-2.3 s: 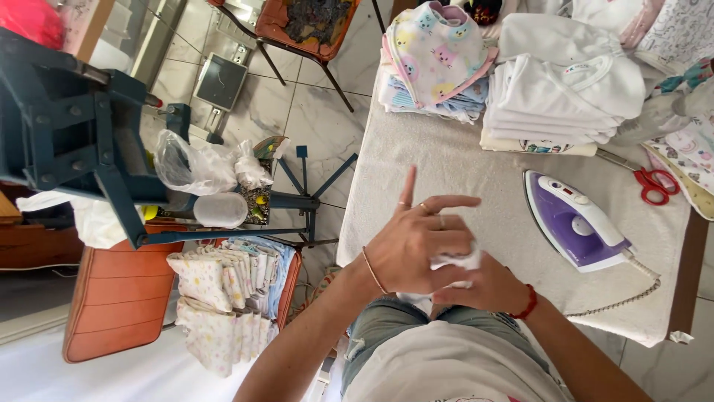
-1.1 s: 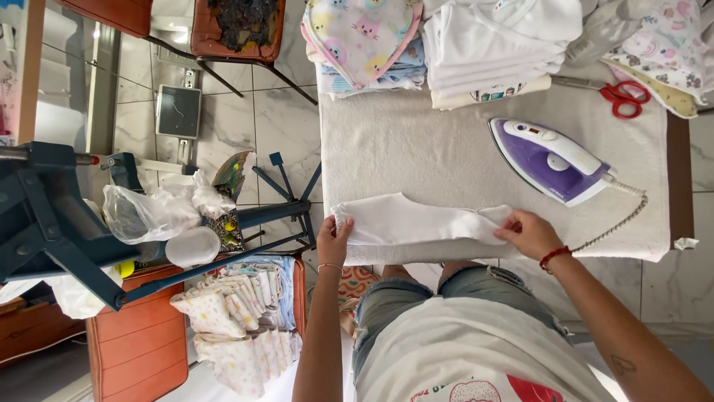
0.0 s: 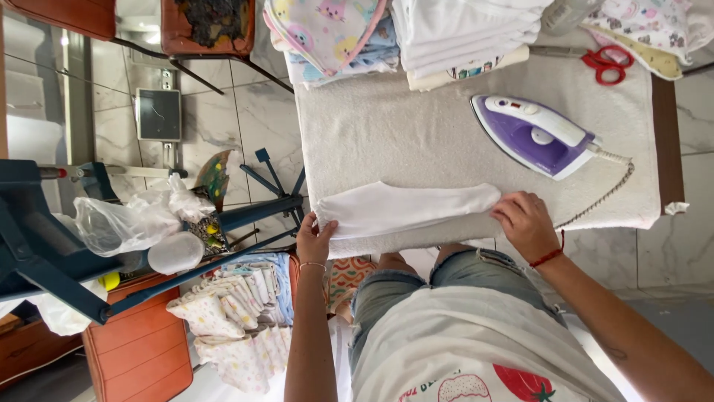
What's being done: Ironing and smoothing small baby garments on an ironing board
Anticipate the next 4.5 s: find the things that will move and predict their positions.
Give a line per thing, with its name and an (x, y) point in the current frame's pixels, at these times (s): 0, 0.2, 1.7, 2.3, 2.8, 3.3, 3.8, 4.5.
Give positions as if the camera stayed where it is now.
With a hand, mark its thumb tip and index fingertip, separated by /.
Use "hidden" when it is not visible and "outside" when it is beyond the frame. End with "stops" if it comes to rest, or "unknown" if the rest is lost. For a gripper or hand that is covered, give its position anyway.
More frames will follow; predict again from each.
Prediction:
white baby pants: (404, 208) (404, 207) (468, 212) (452, 194) (456, 198) (458, 196) (503, 210) (457, 187)
left hand: (336, 224)/(324, 215) (336, 224)/(323, 214) (476, 218)/(454, 204) (470, 217)/(433, 193) (461, 217)/(428, 193) (471, 227)/(438, 190) (428, 183)/(436, 176) (440, 166)/(441, 164)
right hand: (489, 213)/(492, 210) (471, 218)/(473, 208) (504, 211)/(513, 196) (486, 214)/(504, 196) (487, 210)/(493, 195) (474, 219)/(467, 180) (555, 248)/(535, 235) (467, 186)/(471, 165)

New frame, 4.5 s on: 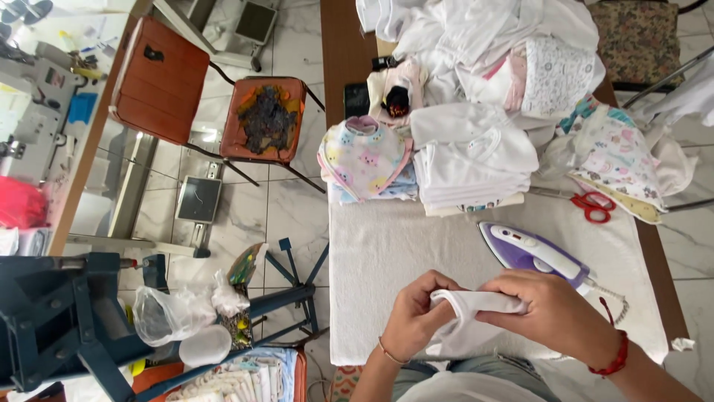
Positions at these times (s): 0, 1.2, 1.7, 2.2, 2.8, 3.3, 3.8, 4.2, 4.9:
white baby pants: (471, 313) (455, 120) stops
white baby pants: hidden (482, 12) (484, 12) (455, 276) (440, 372) (432, 355) (493, 356) (462, 360) (461, 339)
right hand: (479, 316)/(482, 298) (463, 63)/(468, 70) outside (498, 293)/(483, 273) (443, 378)/(463, 357) (542, 335)/(526, 331) (669, 296)/(655, 286) (495, 384)/(462, 337) (504, 334)/(494, 307)

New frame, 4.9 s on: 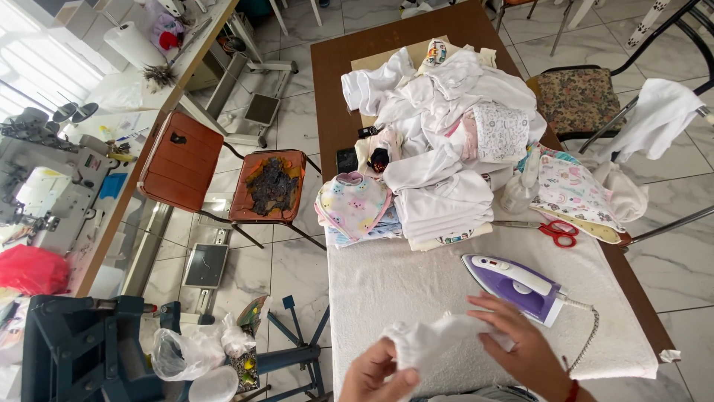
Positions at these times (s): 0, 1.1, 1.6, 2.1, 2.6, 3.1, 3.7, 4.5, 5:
white baby pants: (437, 338) (420, 322) (442, 339) (430, 326) (432, 332) (387, 298) (393, 331) (402, 322) (414, 282)
left hand: (419, 375)/(414, 367) (445, 366)/(435, 341) (443, 341)/(441, 342) (436, 338)/(451, 338) (456, 355)/(465, 340) (429, 324)/(429, 304) (389, 343)/(380, 321) (317, 374)/(307, 355) (316, 292)/(316, 288)
right hand: (478, 337)/(466, 314) (484, 331)/(466, 314) (481, 352)/(471, 337) (457, 341)/(455, 342) (484, 323)/(456, 332) (444, 332)/(432, 300) (435, 343)/(423, 317) (502, 283)/(510, 283) (530, 261)/(528, 251)

